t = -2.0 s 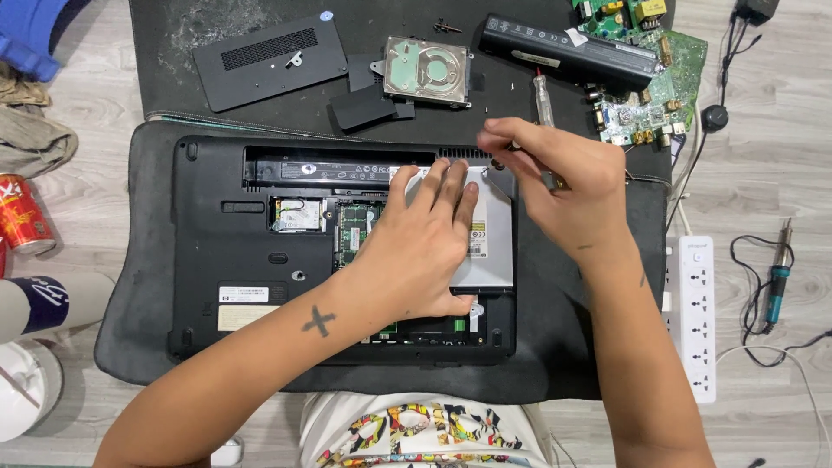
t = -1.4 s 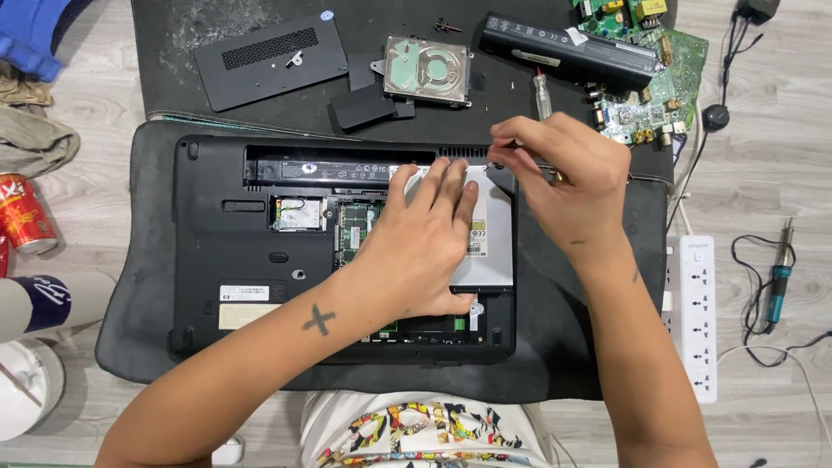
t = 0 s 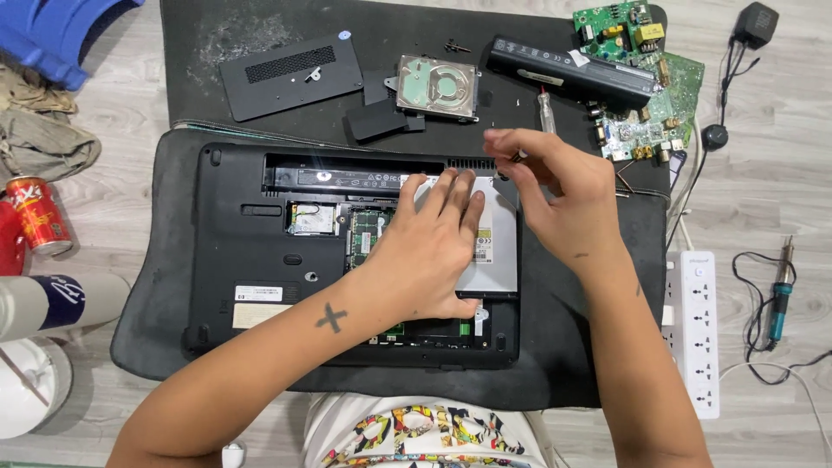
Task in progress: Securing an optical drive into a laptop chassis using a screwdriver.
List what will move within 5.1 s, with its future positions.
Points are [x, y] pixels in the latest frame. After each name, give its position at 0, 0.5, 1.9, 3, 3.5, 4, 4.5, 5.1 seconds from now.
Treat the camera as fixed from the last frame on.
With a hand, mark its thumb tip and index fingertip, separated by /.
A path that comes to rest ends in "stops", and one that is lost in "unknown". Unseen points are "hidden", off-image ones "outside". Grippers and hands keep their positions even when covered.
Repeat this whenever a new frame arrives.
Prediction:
black precision screwdriver with blue cap: [530, 164] [532, 164] [527, 166] [626, 217] [607, 220] [614, 224] [508, 331] [522, 331]
left hand: [482, 306]/[475, 192] [481, 304]/[476, 191] [481, 306]/[476, 191] [268, 98]/[270, 102] [259, 93]/[265, 102] [254, 88]/[253, 95] [461, 308]/[459, 314] [480, 316]/[477, 319]
right hand: [512, 159]/[499, 146] [502, 155]/[510, 155] [519, 155]/[499, 151] [633, 208]/[644, 190] [612, 212]/[626, 195] [615, 219]/[634, 189] [477, 323]/[476, 315] [493, 314]/[498, 318]

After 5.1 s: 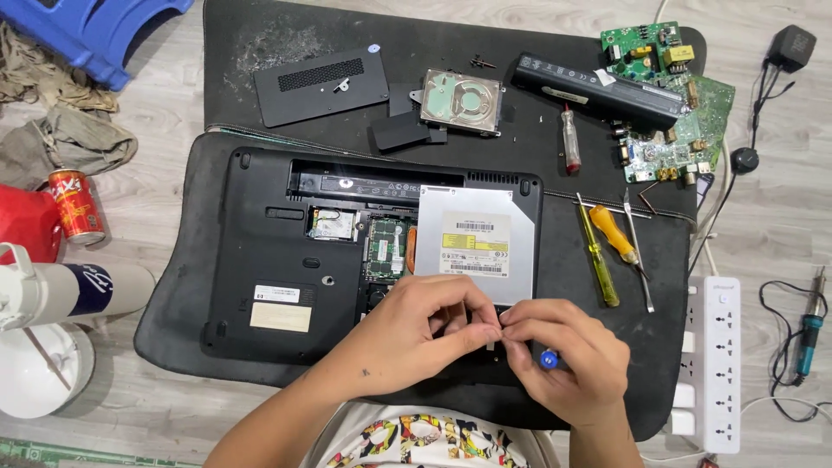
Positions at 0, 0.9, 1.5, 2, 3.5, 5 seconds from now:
black precision screwdriver with blue cap: [537, 350] [551, 315] [592, 303] [596, 290] [559, 254] [568, 263]
left hand: [495, 331]/[492, 335] [434, 307]/[414, 266] [497, 336]/[455, 238] [496, 328]/[494, 228] [486, 311]/[496, 226] [484, 310]/[497, 229]
right hand: [509, 331]/[513, 335] [531, 309]/[527, 312] [575, 305]/[579, 298] [582, 301]/[579, 284] [531, 246]/[557, 240] [550, 247]/[555, 249]

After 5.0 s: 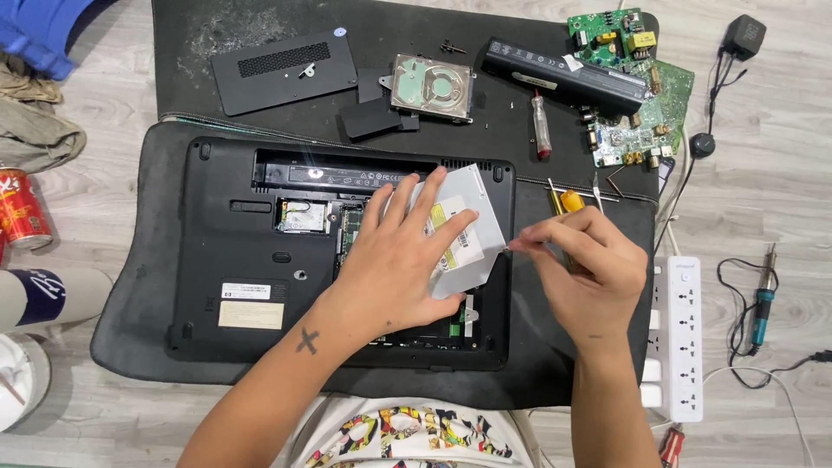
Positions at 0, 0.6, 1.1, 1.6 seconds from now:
left hand: [461, 298]/[471, 216] [467, 297]/[470, 216] [467, 295]/[470, 218] [489, 279]/[482, 237]
right hand: [523, 232]/[528, 233] [528, 242]/[528, 239] [533, 241]/[538, 242] [546, 244]/[535, 234]

